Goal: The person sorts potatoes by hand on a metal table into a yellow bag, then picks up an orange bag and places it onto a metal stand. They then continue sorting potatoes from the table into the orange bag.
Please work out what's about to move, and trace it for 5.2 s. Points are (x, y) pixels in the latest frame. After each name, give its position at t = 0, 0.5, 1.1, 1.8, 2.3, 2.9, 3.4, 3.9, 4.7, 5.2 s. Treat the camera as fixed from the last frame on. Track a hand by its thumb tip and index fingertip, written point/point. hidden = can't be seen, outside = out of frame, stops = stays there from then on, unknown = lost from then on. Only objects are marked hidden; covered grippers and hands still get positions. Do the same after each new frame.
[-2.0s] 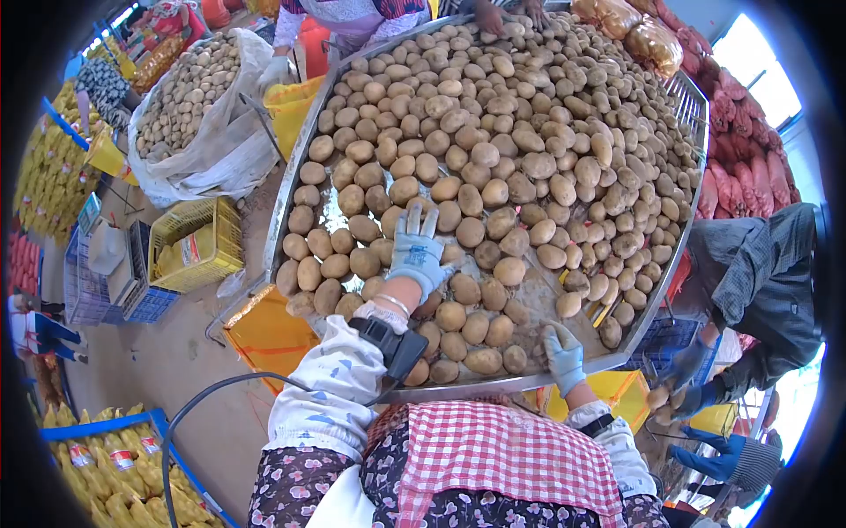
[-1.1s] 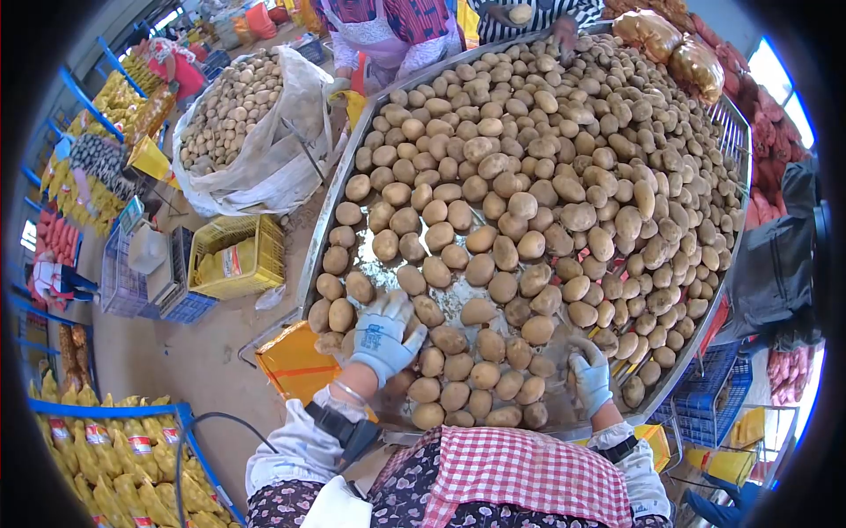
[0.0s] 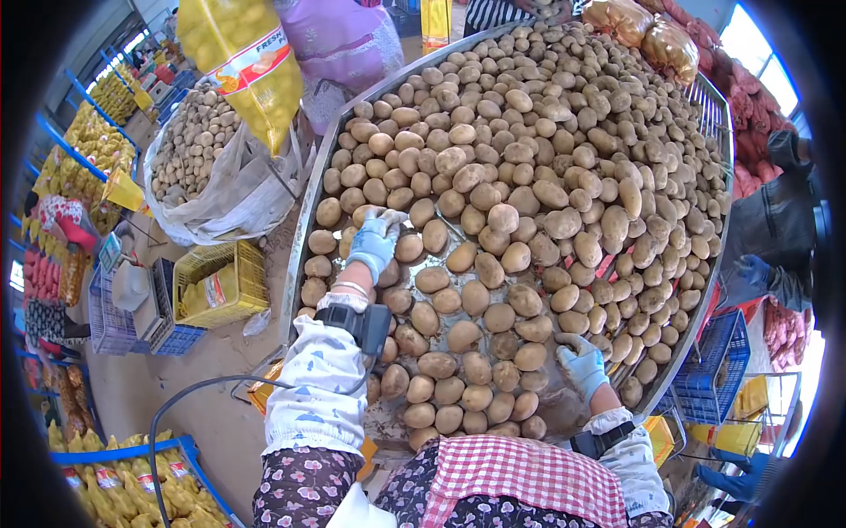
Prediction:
handful of brown potatoes: (556, 364) (561, 364) (549, 376) (568, 319) (562, 328) (587, 334) (585, 332) (586, 336) (589, 346) (584, 354)
bunch of three potatoes: hidden hidden hidden hidden hidden hidden hidden hidden (391, 207) (411, 254)
left hand: (397, 226)/(403, 216) (452, 319)/(444, 280) (527, 334)/(530, 300) (405, 207)/(391, 187) (532, 313)/(536, 273) (423, 228)/(409, 216) (388, 159)/(375, 153) (384, 199)/(380, 182) (406, 223)/(390, 202) (374, 234)/(420, 227)
right hand: (560, 350)/(558, 339) (558, 356)/(557, 345) (564, 357)/(530, 340) (558, 327)/(571, 309) (597, 300)/(554, 298) (623, 307)/(583, 302) (615, 304)/(565, 306) (614, 306)/(569, 308) (622, 318)/(578, 310) (624, 316)/(572, 307)

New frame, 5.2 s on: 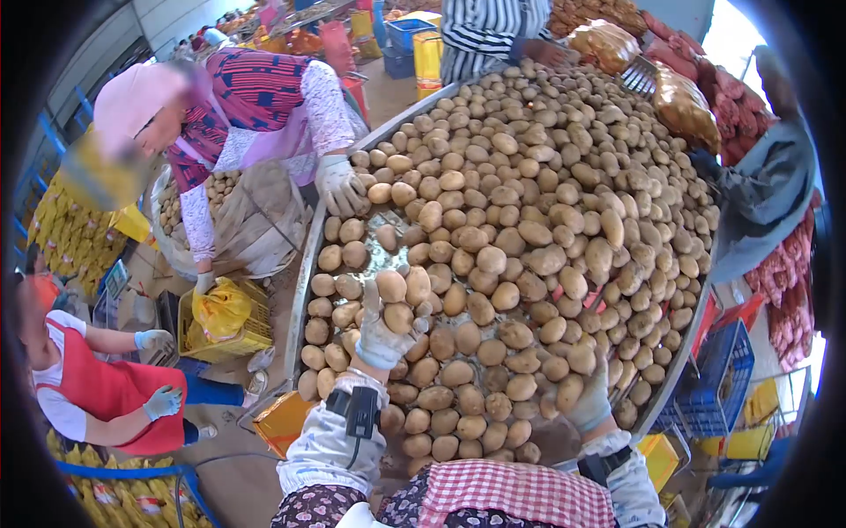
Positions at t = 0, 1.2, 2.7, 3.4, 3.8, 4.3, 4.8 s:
handful of brown potatoes: (568, 380) (679, 401) hidden hidden hidden hidden hidden
bunch of three potatoes: (403, 296) (680, 385) hidden hidden hidden hidden hidden
left hand: (370, 279)/(410, 271) (674, 430)/(698, 410) (457, 382)/(436, 341) (444, 280)/(431, 250) (439, 240)/(435, 233) (411, 268)/(403, 259) (466, 290)/(455, 263)
right hand: (605, 342)/(555, 338) (695, 383)/(674, 372) (552, 374)/(564, 335) (534, 322)/(546, 286) (541, 316)/(552, 286) (541, 314)/(552, 288) (530, 315)/(541, 285)

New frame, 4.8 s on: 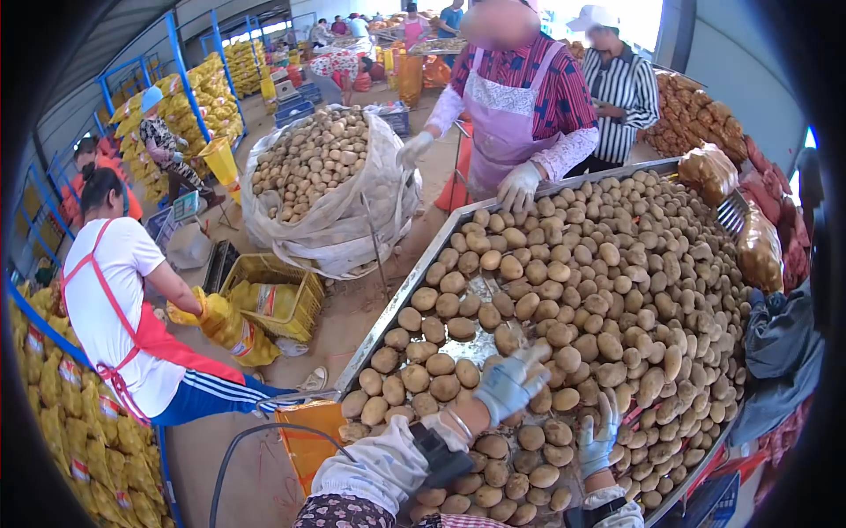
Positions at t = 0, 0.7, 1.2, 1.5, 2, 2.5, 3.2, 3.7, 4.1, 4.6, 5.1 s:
handful of tan potatoes: hidden (574, 488) (565, 490) (565, 494) hidden hidden (609, 429) (601, 439) (581, 461) (603, 459) (611, 458)
left hand: (549, 381)/(546, 353) (530, 384)/(525, 338) (494, 474)/(501, 433) (499, 433)/(494, 396) (508, 357)/(500, 328) (515, 393)/(519, 371) (534, 318)/(525, 297) (546, 340)/(538, 329) (571, 339)/(569, 316) (581, 412)/(593, 375) (553, 353)/(552, 323)
right hand: (583, 417)/(601, 394) (600, 459)/(585, 456) (573, 468)/(565, 461) (568, 475)/(572, 460) (551, 491)/(549, 485) (613, 429)/(620, 417) (609, 425)/(614, 415) (601, 431)/(597, 425) (585, 447)/(583, 433) (616, 444)/(605, 429) (633, 443)/(613, 435)

